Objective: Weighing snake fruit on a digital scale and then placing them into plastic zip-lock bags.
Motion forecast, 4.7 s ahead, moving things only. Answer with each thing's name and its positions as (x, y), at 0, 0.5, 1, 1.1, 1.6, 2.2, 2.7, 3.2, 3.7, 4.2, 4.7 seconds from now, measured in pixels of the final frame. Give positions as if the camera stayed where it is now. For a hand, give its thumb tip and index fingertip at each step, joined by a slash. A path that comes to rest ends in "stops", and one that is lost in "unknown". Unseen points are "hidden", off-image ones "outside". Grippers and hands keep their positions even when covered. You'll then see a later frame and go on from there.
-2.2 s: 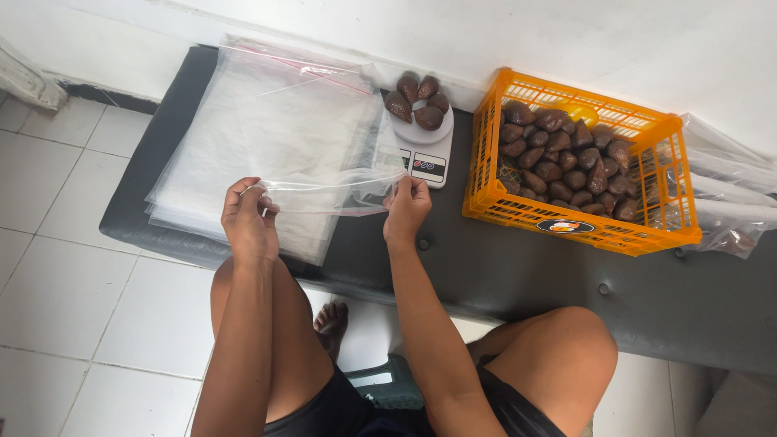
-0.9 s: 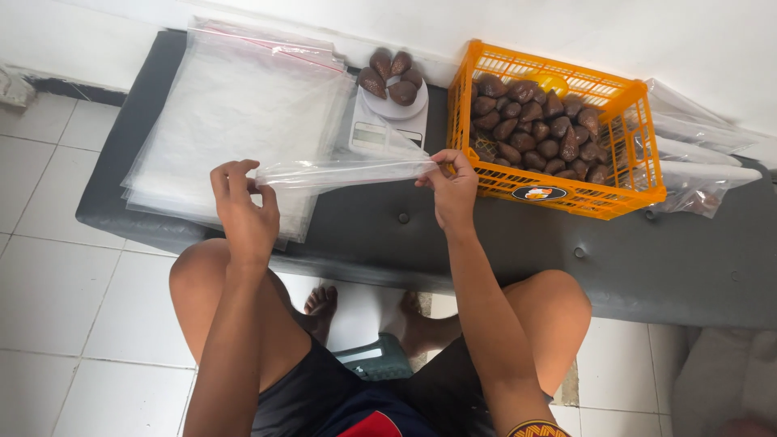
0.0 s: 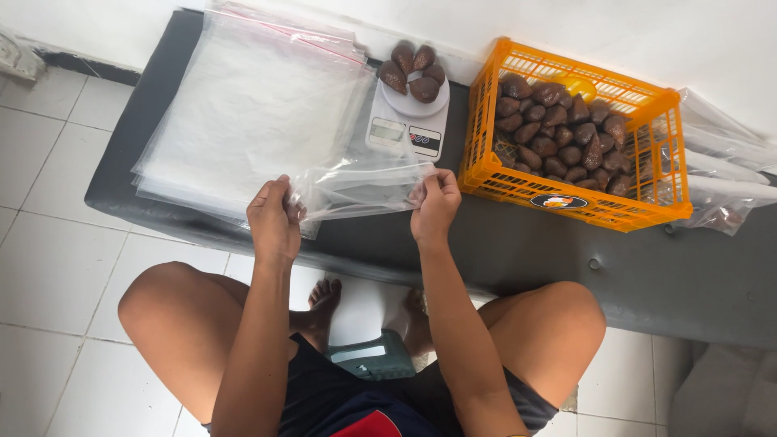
clear zip-lock bag: (359, 188) (352, 175) (338, 167) (341, 169) (347, 180) (357, 191) (355, 180) (355, 177) (355, 176) (360, 184) (360, 195)
left hand: (287, 181)/(286, 193) (282, 181)/(270, 170) (255, 171)/(244, 153) (257, 174)/(248, 161) (259, 192)/(254, 182) (287, 198)/(283, 201) (280, 191)/(276, 188) (275, 189)/(270, 172) (262, 191)/(260, 171) (281, 193)/(284, 185) (297, 204)/(300, 203)
right hand: (425, 174)/(426, 176) (430, 178)/(435, 173) (431, 173)/(429, 162) (435, 175)/(430, 163) (432, 181)/(441, 166) (435, 183)/(430, 188) (427, 192)/(432, 187) (444, 187)/(447, 174) (443, 190)/(447, 173) (441, 189)/(444, 177) (427, 195)/(419, 198)

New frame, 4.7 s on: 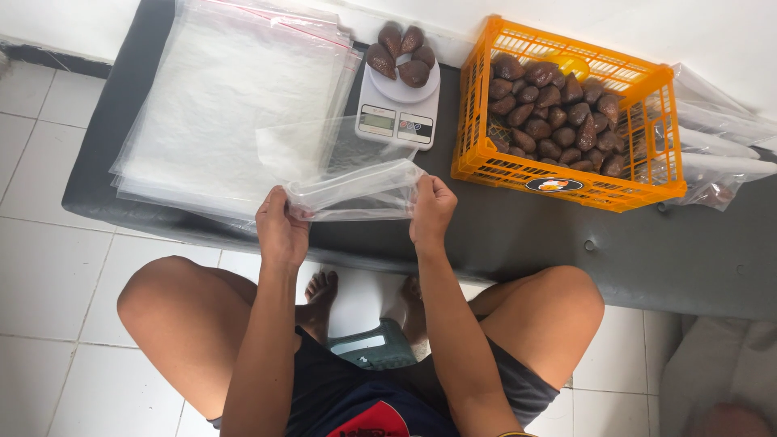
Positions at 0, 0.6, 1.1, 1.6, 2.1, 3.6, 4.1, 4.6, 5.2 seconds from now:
clear zip-lock bag: (352, 186) (354, 173) (377, 177) (363, 183) (359, 188) (360, 179) (365, 194) (354, 196) (356, 183)
left hand: (287, 198)/(290, 196) (276, 186)/(273, 189) (301, 208)/(299, 189) (293, 207)/(288, 182) (286, 203)/(287, 189) (281, 198)/(270, 179) (295, 209)/(297, 207) (283, 211)/(273, 204) (281, 200)/(274, 182)
right hand: (421, 182)/(412, 186) (436, 181)/(439, 163) (457, 183)/(463, 164) (445, 190)/(444, 170) (436, 193)/(438, 181) (446, 192)/(451, 179) (434, 190)/(430, 186) (452, 198)/(449, 204) (436, 199)/(444, 181)

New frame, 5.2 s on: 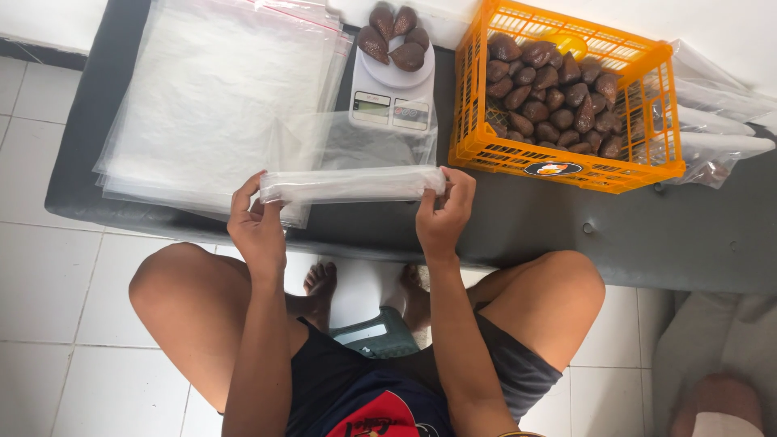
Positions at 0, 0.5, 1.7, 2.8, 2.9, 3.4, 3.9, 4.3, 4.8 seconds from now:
clear zip-lock bag: (352, 175) (343, 174) (348, 195) (373, 175) (379, 174) (401, 192) (389, 179) (395, 178) (388, 181)
left hand: (275, 195)/(267, 177) (253, 190)/(242, 173) (249, 196)/(252, 207) (293, 181)/(285, 161) (293, 181)/(286, 161) (324, 220)/(344, 182) (384, 206)/(395, 200) (372, 214)/(371, 215) (363, 218)/(358, 217)
right hand: (435, 188)/(442, 170) (422, 183)/(434, 166) (438, 180)/(436, 189) (464, 194)/(462, 178) (468, 197)/(468, 177) (481, 179)/(474, 165) (462, 166)/(451, 155) (466, 163)/(460, 151) (395, 198)/(390, 178)

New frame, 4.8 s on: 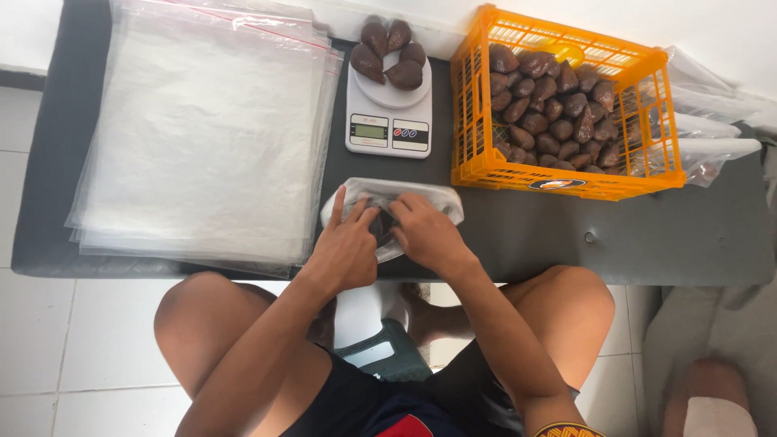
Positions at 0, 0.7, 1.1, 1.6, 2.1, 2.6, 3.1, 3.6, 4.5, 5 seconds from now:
clear zip-lock bag: (391, 214) (391, 211) (379, 224) (379, 224) (377, 223) (388, 225) (405, 227) (384, 226) stops
round brown snake fruit: (404, 75) (404, 75) (404, 75) (408, 90) (401, 213) (390, 211) stops
long brown snake fruit: (367, 63) (367, 63) (367, 63) (367, 63) (367, 63) (367, 63) (367, 63) (367, 63) (364, 67) (433, 179)
left hand: (368, 255)/(361, 252) (375, 239)/(372, 212) (361, 192)/(358, 190) (347, 187)/(344, 183) (348, 223)/(332, 185) (352, 219)/(348, 192) (400, 197)/(395, 173) (376, 162)/(368, 153) (361, 145)/(354, 136) (365, 159)/(357, 150)
right hand: (398, 230)/(392, 209) (402, 243)/(403, 200) (400, 123)/(404, 100) (408, 108)/(418, 83) (405, 228)/(407, 206) (414, 247)/(406, 225) (488, 224)/(491, 201) (493, 205)/(493, 199) (369, 88)/(357, 59) (427, 195)/(433, 155)

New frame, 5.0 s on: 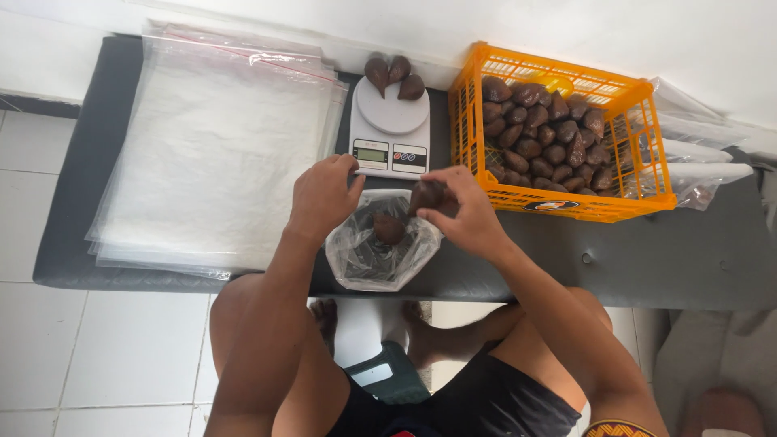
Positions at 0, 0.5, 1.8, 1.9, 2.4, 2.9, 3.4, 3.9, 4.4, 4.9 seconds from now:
long brown snake fruit: (425, 197) (426, 227) hidden hidden (410, 231) stops
small brown snake fruit: (412, 87) (412, 87) (412, 87) (412, 87) (407, 91) (398, 126) (399, 261) (392, 253) (390, 254) hidden
left hand: (361, 178)/(354, 170) (403, 230)/(402, 217) (421, 218)/(406, 223) (419, 207)/(395, 219) (381, 184)/(373, 194) (371, 174)/(365, 179) (375, 200)/(391, 198) (399, 275)/(404, 223) (393, 259)/(397, 217) (339, 231)/(330, 213)
right hand: (419, 212)/(424, 174) (424, 239)/(438, 215) (424, 232)/(428, 222) (420, 223)/(422, 211) (414, 110)/(414, 73) (396, 143)/(400, 112) (409, 274)/(401, 251) (418, 277)/(423, 255) (452, 249)/(435, 251) (382, 264)/(372, 247)

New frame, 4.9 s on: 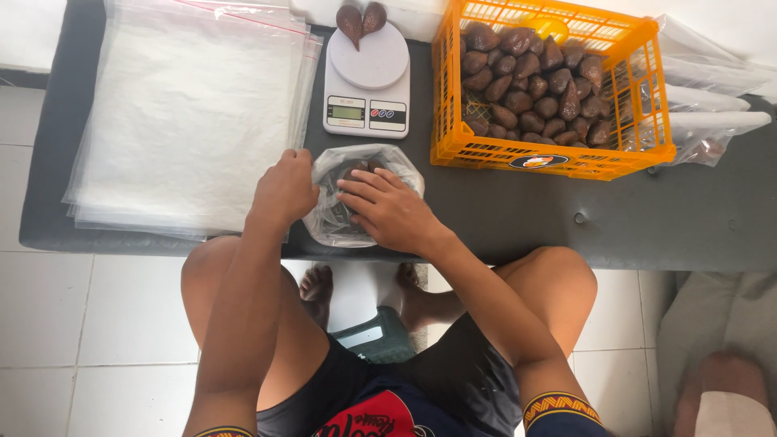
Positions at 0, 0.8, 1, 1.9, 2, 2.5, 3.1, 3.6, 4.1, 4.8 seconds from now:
pointed brown snake fruit: (350, 23) (350, 23) (350, 23) (350, 23) (350, 23) (339, 25) (403, 175) (366, 169) (347, 189) (347, 188)
left hand: (316, 186)/(306, 168) (325, 177)/(333, 147) (323, 171)/(333, 143) (309, 126)/(316, 115) (310, 125)/(318, 113) (303, 120)/(310, 110) (413, 199)/(400, 159) (371, 178)/(368, 157) (345, 192)/(348, 188) (310, 145)/(344, 138)
right hand: (355, 216)/(344, 199) (349, 231)/(336, 216) (344, 217)/(330, 199) (361, 52)/(363, 17) (354, 46)/(351, 1) (360, 50)/(335, 26) (420, 162)/(400, 177) (483, 191)/(468, 180) (474, 194)/(464, 186) (474, 190)/(464, 183)

